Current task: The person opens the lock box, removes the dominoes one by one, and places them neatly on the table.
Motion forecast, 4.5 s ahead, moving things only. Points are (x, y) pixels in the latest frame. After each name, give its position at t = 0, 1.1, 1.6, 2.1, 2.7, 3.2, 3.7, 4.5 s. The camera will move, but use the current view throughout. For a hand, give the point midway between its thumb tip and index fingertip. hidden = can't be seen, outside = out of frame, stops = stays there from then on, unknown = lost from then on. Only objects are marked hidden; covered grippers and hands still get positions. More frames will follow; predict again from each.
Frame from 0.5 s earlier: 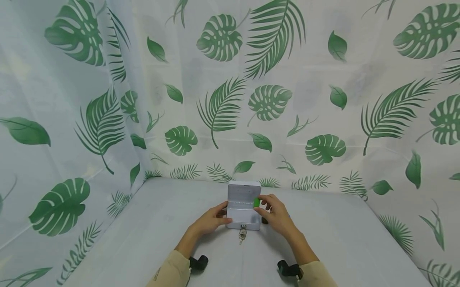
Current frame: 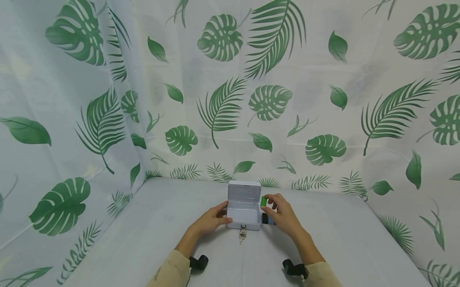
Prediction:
green domino: (264, 202) (276, 199) (280, 198) (285, 198) (289, 201) (293, 204) (295, 209) (295, 216)
right hand: (270, 202) (282, 200) (287, 199) (291, 199) (296, 201) (298, 205) (301, 210) (301, 217)

